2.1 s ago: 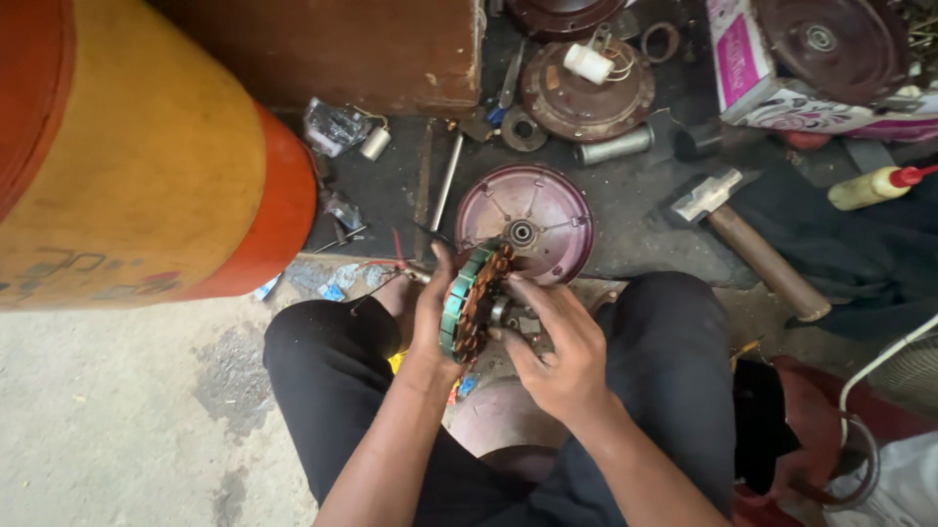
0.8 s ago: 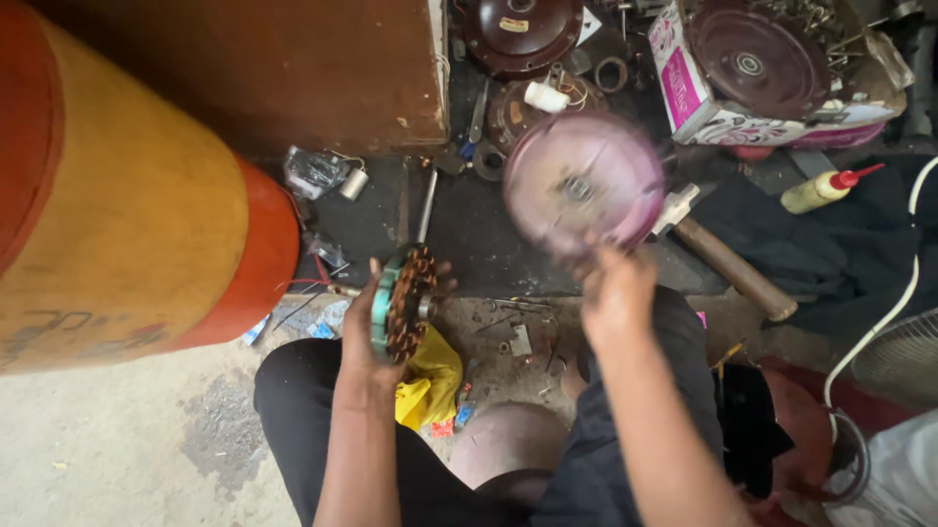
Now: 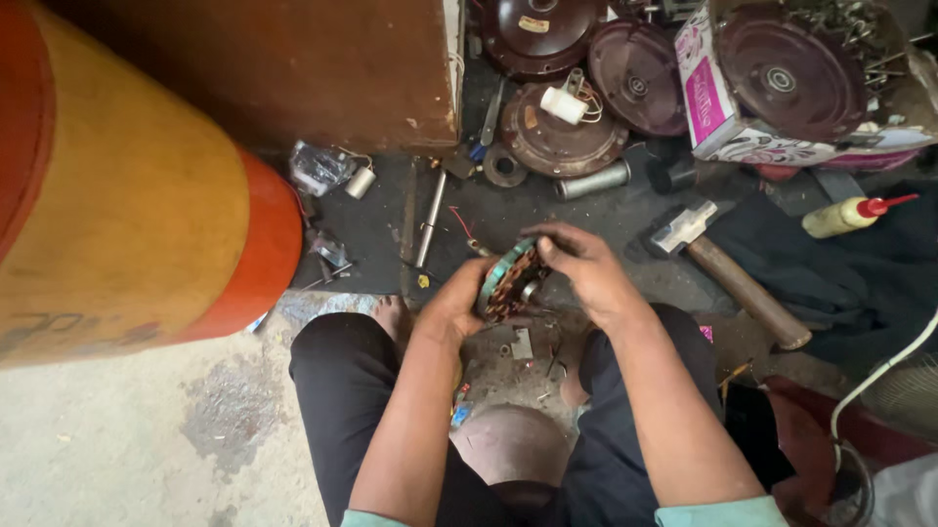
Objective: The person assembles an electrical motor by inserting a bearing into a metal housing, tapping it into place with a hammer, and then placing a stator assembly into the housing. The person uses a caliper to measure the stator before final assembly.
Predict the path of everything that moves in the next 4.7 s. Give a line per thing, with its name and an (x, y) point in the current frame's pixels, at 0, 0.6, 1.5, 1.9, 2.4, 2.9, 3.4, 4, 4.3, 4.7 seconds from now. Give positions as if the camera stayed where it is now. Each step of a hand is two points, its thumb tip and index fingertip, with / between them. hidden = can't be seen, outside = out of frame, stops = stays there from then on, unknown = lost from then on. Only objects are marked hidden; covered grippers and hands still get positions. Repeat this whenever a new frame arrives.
copper-wound stator with shaft: (511, 280) (508, 256) (512, 265) (514, 247) stops
metal bearing puller with T-handle: hidden hidden hidden hidden (543, 335) (498, 314) stops
small steel ball bearing: (529, 290) (522, 267) (524, 282) (526, 260) stops
left hand: (500, 257)/(528, 265) (491, 256)/(475, 261) (498, 300)/(476, 258) (486, 275)/(463, 249) (562, 313)/(570, 316) (507, 287)/(516, 283) stops
right hand: (537, 244)/(527, 234) (536, 211)/(521, 215) (629, 27)/outside outside (600, 412)/(603, 369) (556, 420)/(558, 373) (543, 419)/(544, 404) (543, 421)/(540, 416) (535, 418)/(539, 405) (541, 419)/(545, 402)

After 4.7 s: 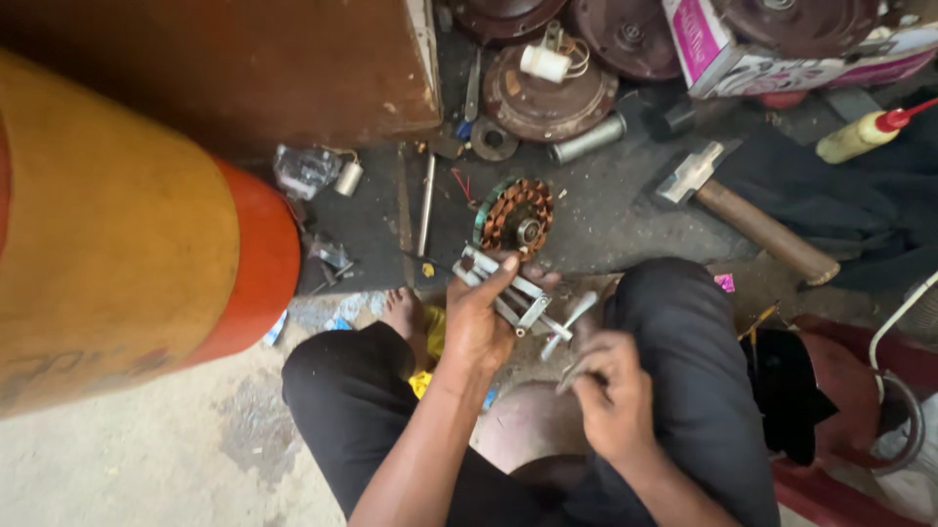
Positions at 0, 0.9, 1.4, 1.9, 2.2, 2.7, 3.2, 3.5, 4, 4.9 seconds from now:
metal bearing puller with T-handle: (506, 291) (570, 281) (564, 259) (568, 259) stops
left hand: (513, 263)/(513, 257) (561, 249)/(583, 245) (510, 225)/(576, 228) (526, 215)/(555, 222) stops
right hand: (566, 390)/(568, 372) (593, 312)/(595, 285) (584, 277)/(581, 256) (622, 343)/(618, 334) (622, 346)/(621, 334) (602, 347)/(617, 327) (595, 278)/(607, 262) (632, 292)/(634, 273) (618, 316)/(620, 283) (611, 267)/(617, 257)

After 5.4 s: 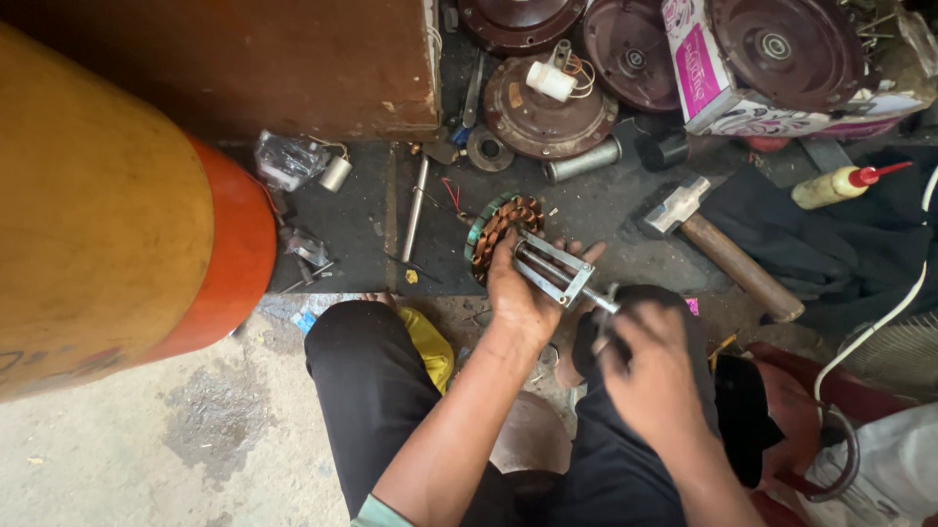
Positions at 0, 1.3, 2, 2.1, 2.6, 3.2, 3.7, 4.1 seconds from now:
copper-wound stator with shaft: (504, 234) (491, 242) (495, 231) (489, 233) (493, 234) (493, 237) (478, 238) (490, 243)
metal bearing puller with T-handle: (555, 271) (552, 273) (561, 280) (558, 279) (562, 284) (565, 286) (561, 288) (570, 302)
left hand: (512, 231)/(542, 238) (519, 228)/(545, 242) (529, 221)/(553, 237) (526, 220)/(547, 236) (532, 226)/(548, 234) (531, 229)/(548, 238) (536, 232)/(537, 234) (548, 241)/(550, 247)
right hand: (605, 348)/(599, 318) (591, 346)/(580, 310) (616, 319)/(619, 296) (598, 343)/(606, 310) (608, 317)/(608, 296) (600, 332)/(599, 316) (591, 334)/(599, 303) (601, 331)/(584, 318)

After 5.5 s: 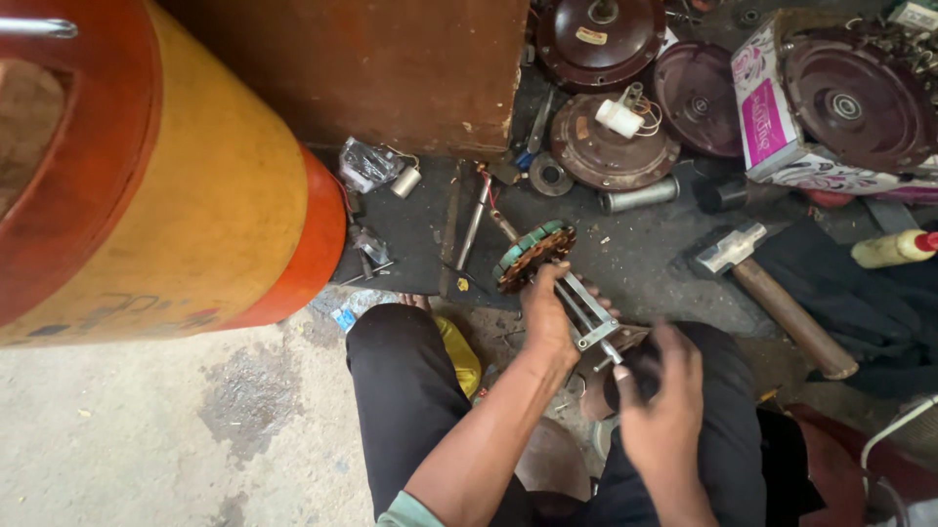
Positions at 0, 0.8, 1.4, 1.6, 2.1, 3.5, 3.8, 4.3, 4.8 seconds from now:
copper-wound stator with shaft: (533, 255) (554, 219) (554, 219) (554, 219) (568, 217) (615, 293) (607, 293) (629, 278) (772, 254)
metal bearing puller with T-handle: (585, 312) (617, 335) (772, 248) (784, 250) stops
small steel ball bearing: hidden (603, 292) (440, 220) (412, 194) stops
left hand: (563, 264)/(577, 277) (631, 283)/(627, 296) (459, 218)/(435, 202) (494, 219)/(460, 201) (542, 238)/(529, 225) (535, 295)/(547, 288) (538, 292)/(548, 289) (550, 298)/(555, 290) (654, 238)/(641, 220)
right hand: (629, 359)/(648, 333) (637, 367)/(621, 335) (732, 280)/(729, 264) (619, 283)/(626, 257) (621, 244)/(598, 250) (607, 275)/(596, 261) (593, 284)/(587, 258) (600, 271)/(599, 254) (757, 271)/(728, 235)

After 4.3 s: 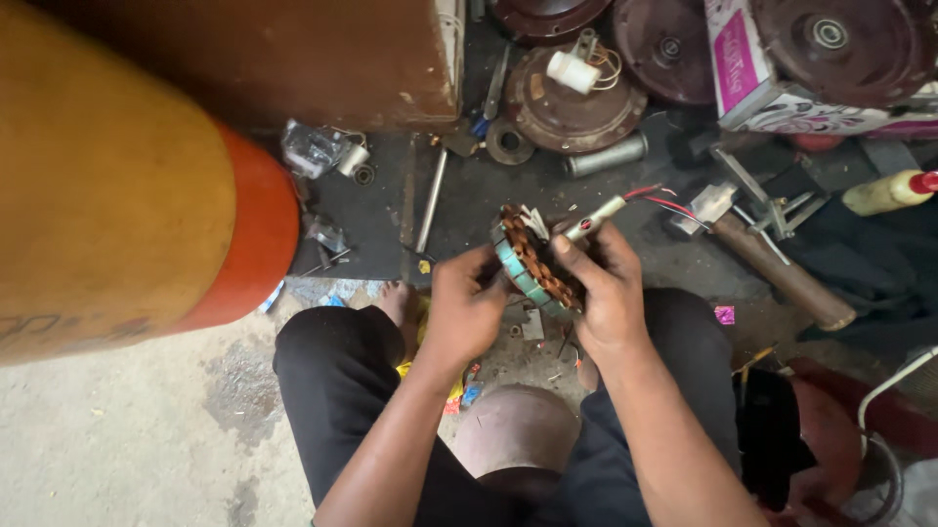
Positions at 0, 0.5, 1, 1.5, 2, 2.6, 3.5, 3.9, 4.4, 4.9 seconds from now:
copper-wound stator with shaft: (536, 259) (721, 214) (812, 197) (823, 203) (675, 259) (578, 270) (512, 261) (506, 264) (501, 262) (498, 264)
maroon round motor housing: (670, 44) (670, 44) (664, 47) (625, 206) (614, 246) (549, 246) (538, 252) stops
left hand: (512, 274)/(518, 265) (617, 201)/(605, 182) (657, 75)/(630, 105) (577, 237)/(553, 164) (597, 306)/(532, 218) (502, 285)/(470, 239) (503, 290)/(483, 267) (519, 293)/(505, 273) (518, 289)/(505, 275) (513, 284)/(504, 272)
right hand: (560, 242)/(560, 223) (735, 228)/(703, 190) (808, 226)/(778, 183) (809, 209)/(775, 169) (658, 215)/(657, 202) (554, 228)/(562, 208) (559, 241)/(547, 228) stops

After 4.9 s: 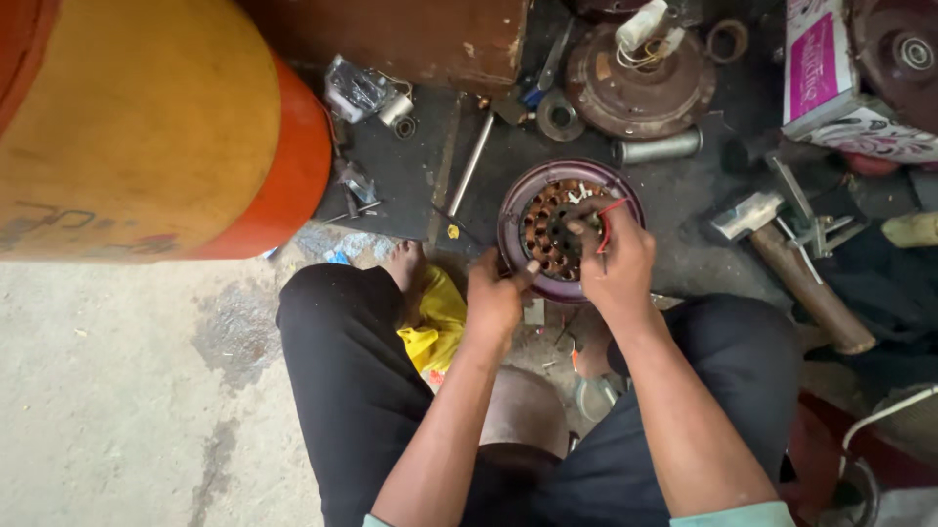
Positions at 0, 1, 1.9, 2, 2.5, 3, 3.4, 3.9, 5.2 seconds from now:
copper-wound stator with shaft: (570, 230) (572, 222) (569, 233) (556, 255) (566, 247) (577, 238) (579, 220) (572, 223) (556, 226)
maroon round motor housing: (570, 231) (573, 224) (565, 241) (549, 257) (599, 261) (572, 243) (581, 222) (573, 224) (559, 229)
left hand: (536, 264)/(528, 251) (522, 238)/(516, 245) (501, 224)/(550, 213) (490, 227)/(553, 206) (500, 201)/(515, 215) (486, 229)/(558, 209) (511, 234)/(503, 220) (508, 240)/(494, 224) (514, 265)/(503, 234)
right hand: (590, 223)/(585, 205) (597, 228)/(588, 205) (625, 214)/(643, 196) (617, 230)/(632, 211) (595, 227)/(577, 211) (631, 224)/(643, 208) (598, 214)/(605, 194) (593, 221)/(593, 202) (552, 231)/(583, 194)

